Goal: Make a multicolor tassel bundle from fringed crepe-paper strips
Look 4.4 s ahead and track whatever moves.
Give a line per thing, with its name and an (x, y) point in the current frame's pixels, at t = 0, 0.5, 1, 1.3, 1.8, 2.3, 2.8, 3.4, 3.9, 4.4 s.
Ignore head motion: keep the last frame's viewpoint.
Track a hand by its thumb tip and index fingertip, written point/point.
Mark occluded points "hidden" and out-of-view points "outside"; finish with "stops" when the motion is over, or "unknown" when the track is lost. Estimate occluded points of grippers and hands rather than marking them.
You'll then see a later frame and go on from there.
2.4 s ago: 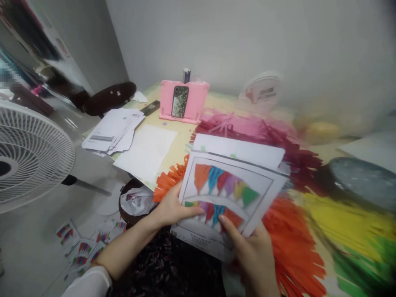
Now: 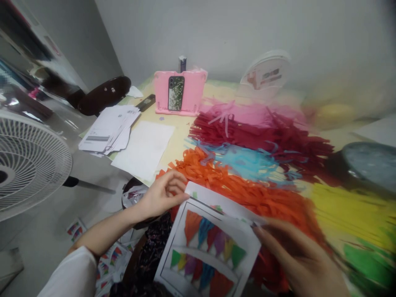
white packet with colorful tassel picture: (207, 250) (206, 251) (204, 252) (204, 255) (205, 261) (206, 264) (205, 266) (181, 250) (113, 217) (130, 208)
left hand: (190, 196)/(190, 186) (190, 201)/(197, 200) (199, 203)/(208, 203) (199, 202)/(209, 203) (196, 209)/(211, 211) (197, 212)/(214, 215) (195, 217)/(212, 217) (180, 219)/(190, 207) (125, 200)/(131, 199) (142, 195)/(145, 197)
right hand: (254, 229)/(254, 225) (254, 233)/(244, 226) (241, 224)/(230, 215) (242, 221)/(232, 218) (244, 228)/(232, 228) (246, 233)/(236, 242) (255, 241)/(236, 234) (215, 228)/(202, 217) (159, 170)/(155, 166) (162, 171)/(160, 164)

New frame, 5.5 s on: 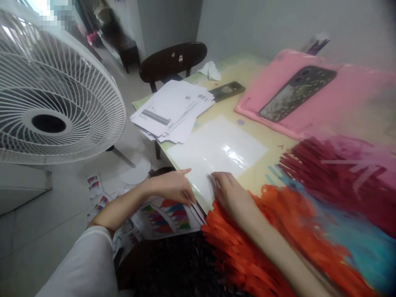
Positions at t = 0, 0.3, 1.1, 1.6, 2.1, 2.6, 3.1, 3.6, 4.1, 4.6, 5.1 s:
white packet with colorful tassel picture: (168, 216) (170, 224) (171, 227) (168, 228) outside outside outside outside outside outside hidden
left hand: (192, 205)/(195, 207) (196, 215)/(201, 218) (196, 215)/(201, 217) (197, 216)/(201, 219) outside/(274, 277) outside outside outside outside outside unknown
right hand: (216, 184)/(209, 176) (217, 187)/(207, 178) (216, 186)/(205, 178) (226, 179)/(223, 168) outside outside outside outside outside outside outside

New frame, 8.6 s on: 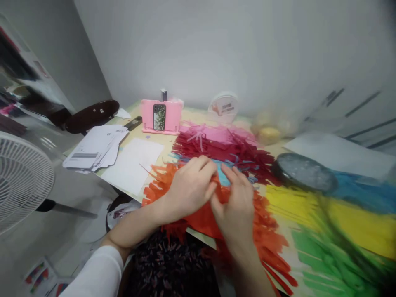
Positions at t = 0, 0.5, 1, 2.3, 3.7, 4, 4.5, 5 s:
orange fringed crepe-paper sheet: (220, 191) (225, 174) (227, 183) (217, 189) stops
left hand: (209, 178)/(213, 179) (194, 171)/(204, 170) (198, 172)/(217, 167) (205, 187)/(200, 189) (207, 180)/(192, 184) (206, 183)/(208, 176) (208, 182)/(212, 182) (203, 182)/(202, 188)
right hand: (216, 188)/(220, 168) (244, 181)/(237, 172) (246, 186)/(239, 176) (223, 194)/(227, 195) (244, 196)/(236, 200) (236, 195)/(235, 188) (241, 194)/(236, 191) (243, 194)/(235, 195)

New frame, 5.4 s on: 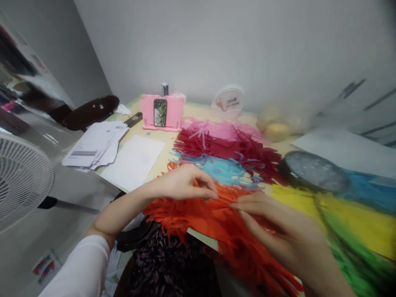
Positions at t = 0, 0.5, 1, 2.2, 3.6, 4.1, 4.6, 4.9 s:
orange fringed crepe-paper sheet: (225, 197) (225, 189) (226, 182) (216, 185) (213, 166) (220, 166) (198, 183) (196, 186)
left hand: (219, 198)/(215, 200) (212, 188)/(210, 191) (208, 179)/(218, 182) (206, 184)/(217, 186) (225, 150)/(222, 152) (228, 164)/(229, 166) (212, 179)/(213, 180) (215, 185)/(209, 185)
right hand: (241, 211)/(231, 208) (235, 194)/(233, 200) (242, 192)/(236, 188) (215, 194)/(215, 199) (305, 142)/(302, 145) (241, 165)/(241, 166) (217, 180)/(218, 179) (214, 182)/(213, 182)

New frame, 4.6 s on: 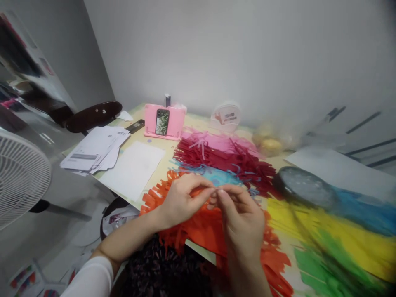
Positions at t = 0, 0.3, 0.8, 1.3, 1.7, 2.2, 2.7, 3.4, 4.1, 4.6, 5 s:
orange fringed crepe-paper sheet: (203, 194) (201, 196) (204, 194) (199, 192) (189, 186) (145, 141) (153, 143) (157, 143) (157, 143) (157, 143) hidden
orange fringed crepe-paper sheet: hidden hidden hidden hidden hidden hidden hidden (214, 230) (212, 226) (204, 211) (158, 156)
left hand: (214, 190)/(215, 191) (217, 197)/(211, 195) (209, 195)/(210, 190) (211, 195)/(210, 193) (205, 189)/(202, 188) (146, 135)/(151, 133) (161, 146)/(165, 140) (210, 245)/(204, 239) (204, 225)/(202, 228) (182, 199)/(189, 197) (138, 144)/(137, 145)
right hand: (219, 191)/(220, 190) (216, 193)/(214, 193) (214, 194)/(212, 193) (220, 190)/(220, 191) (220, 181)/(220, 183) (212, 193)/(211, 187) unknown

